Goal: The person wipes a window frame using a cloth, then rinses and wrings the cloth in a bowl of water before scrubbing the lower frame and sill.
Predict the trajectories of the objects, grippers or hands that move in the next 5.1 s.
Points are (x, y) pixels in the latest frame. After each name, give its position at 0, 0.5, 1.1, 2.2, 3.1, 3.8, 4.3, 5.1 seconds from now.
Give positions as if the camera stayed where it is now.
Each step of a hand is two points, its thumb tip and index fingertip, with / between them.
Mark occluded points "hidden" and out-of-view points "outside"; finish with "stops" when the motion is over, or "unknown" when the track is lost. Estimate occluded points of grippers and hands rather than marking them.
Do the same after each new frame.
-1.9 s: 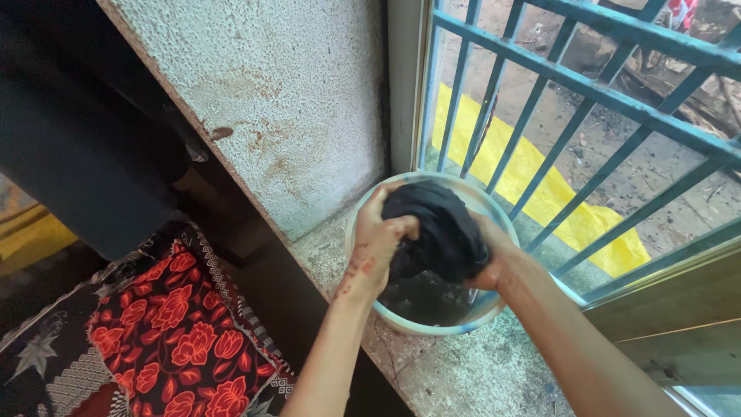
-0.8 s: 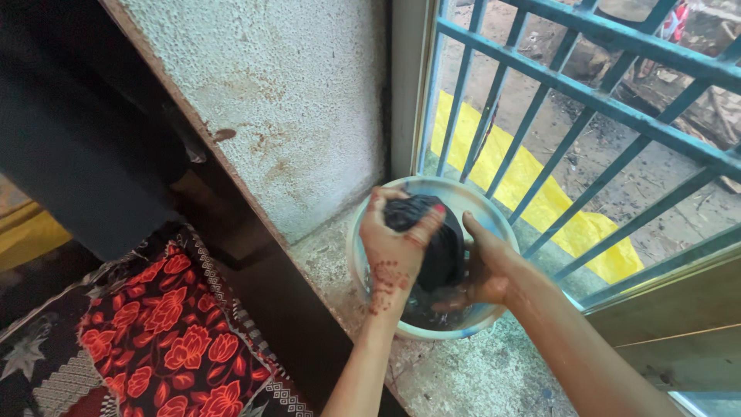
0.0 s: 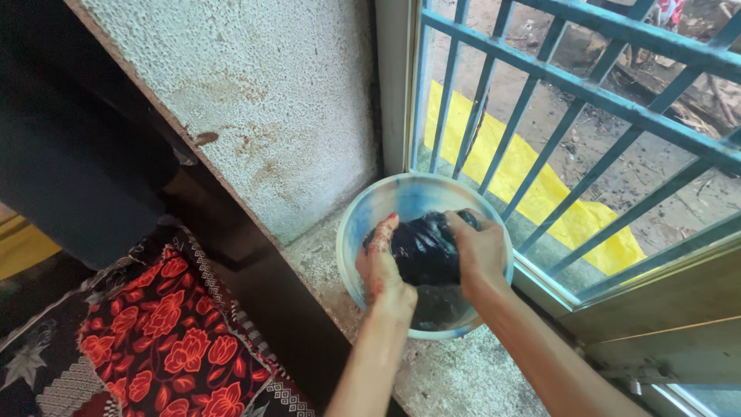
black cloth: (426, 248) (429, 269) (460, 254) hidden hidden outside outside outside
left hand: (393, 219)/(390, 219) (425, 237)/(434, 244) (419, 206)/(427, 212) unknown
right hand: (450, 211)/(451, 217) (435, 245)/(442, 237) (490, 221)/(482, 230) unknown

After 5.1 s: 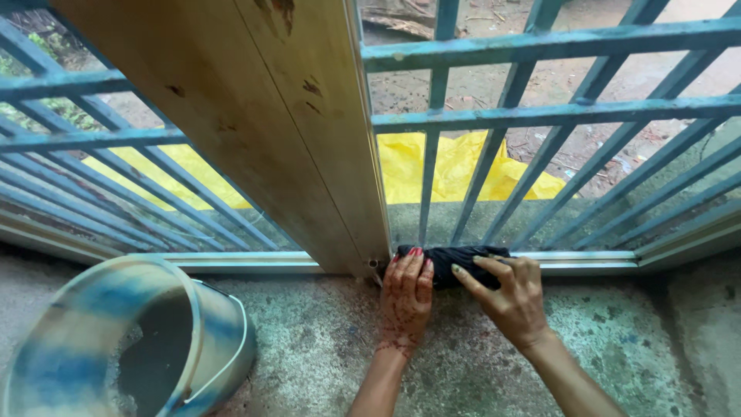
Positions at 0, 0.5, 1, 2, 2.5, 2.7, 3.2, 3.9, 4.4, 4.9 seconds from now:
black cloth: (452, 264) (537, 267) (600, 269) (444, 274) (445, 296) (454, 313) (460, 325) (449, 326) (417, 364) (418, 379)
left hand: (429, 277)/(432, 262) (516, 284)/(525, 270) (580, 284)/(589, 273) (425, 287)/(430, 270) (422, 305)/(429, 282) (427, 324)/(430, 297) (435, 338)/(434, 308) (432, 337)/(429, 308) (398, 374)/(395, 343) (399, 394)/(390, 361)
right hand: (477, 283)/(459, 271) (568, 285)/(551, 269) (636, 290)/(621, 265) (472, 291)/(456, 265) (477, 313)/(454, 271) (476, 330)/(459, 285) (483, 338)/(466, 293) (463, 351)/(444, 291) (438, 381)/(411, 326) (443, 394)/(408, 338)

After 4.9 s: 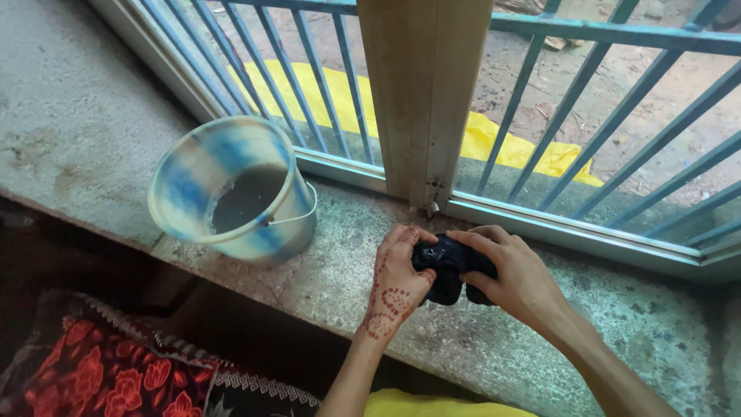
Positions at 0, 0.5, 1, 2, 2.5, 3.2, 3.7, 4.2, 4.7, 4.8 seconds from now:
black cloth: (448, 264) (432, 276) (274, 190) (284, 232) (279, 217) (231, 178) (227, 159) (226, 163) (202, 153) (195, 148)
left hand: (428, 272)/(429, 242) (410, 285)/(409, 252) (257, 204)/(248, 166) (265, 216)/(269, 210) (258, 220)/(260, 212) (200, 169)/(194, 150) (208, 156)/(193, 140) (205, 174)/(183, 142) (170, 123)/(159, 118) (167, 122)/(155, 114)
right hand: (466, 282)/(450, 229) (452, 292)/(433, 242) (302, 207)/(281, 160) (284, 226)/(283, 215) (284, 224)/(290, 201) (233, 136)/(244, 172) (243, 117)/(217, 136) (246, 135)/(226, 142) (232, 130)/(212, 145) (225, 126)/(200, 146)

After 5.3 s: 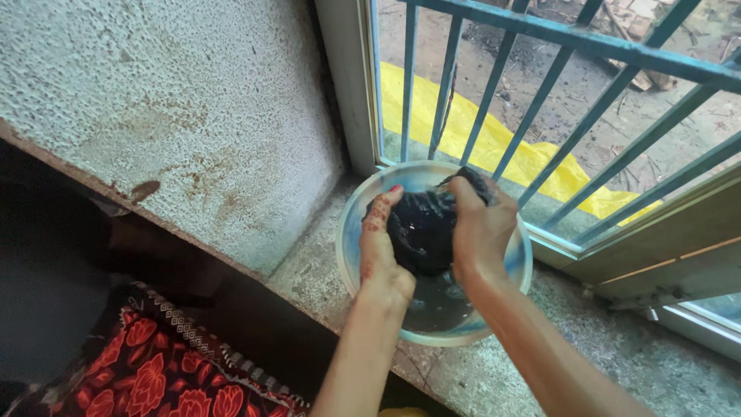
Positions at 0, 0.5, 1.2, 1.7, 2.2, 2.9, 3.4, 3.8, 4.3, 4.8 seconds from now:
black cloth: (426, 227) (414, 249) (372, 250) (420, 275) (681, 369) outside outside (668, 381) (399, 243) (388, 264)
blue and white plastic bucket: (434, 255) (434, 255) (423, 248) (455, 278) (589, 350) (647, 395) (635, 390) outside outside hidden
left hand: (396, 192)/(401, 192) (400, 210)/(419, 215) (339, 204)/(344, 209) (367, 223)/(380, 226) (636, 293)/(644, 291) outside outside (618, 300)/(651, 307) (319, 232)/(316, 240) (334, 273)/(315, 256)
right hand: (456, 182)/(450, 188) (415, 241)/(425, 216) (499, 220)/(514, 196) (561, 253)/(551, 240) outside outside outside outside/(726, 372) (505, 205)/(506, 216) (468, 272)/(471, 271)

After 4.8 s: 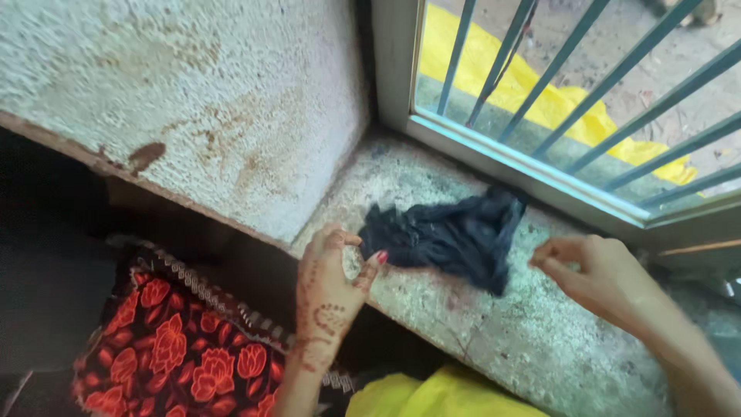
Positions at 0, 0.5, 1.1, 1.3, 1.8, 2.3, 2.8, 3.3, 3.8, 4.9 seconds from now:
black cloth: (446, 237) (439, 224) (417, 176) (428, 189) (430, 179) (419, 164) (418, 212) (400, 197) (441, 259) (434, 262)
left hand: (383, 248)/(359, 228) (429, 245)/(427, 205) (403, 154)/(396, 141) (415, 209)/(404, 177) (391, 192)/(408, 176) (378, 172)/(393, 155) (376, 223)/(389, 203) (370, 195)/(351, 185) (415, 279)/(394, 261) (410, 292)/(400, 269)
right hand: (535, 245)/(534, 243) (425, 255)/(430, 202) (410, 172)/(414, 147) (418, 220)/(418, 185) (424, 195)/(422, 167) (420, 172)/(414, 149) (413, 226)/(408, 200) (396, 210)/(391, 188) (449, 290)/(429, 256) (452, 286)/(430, 261)

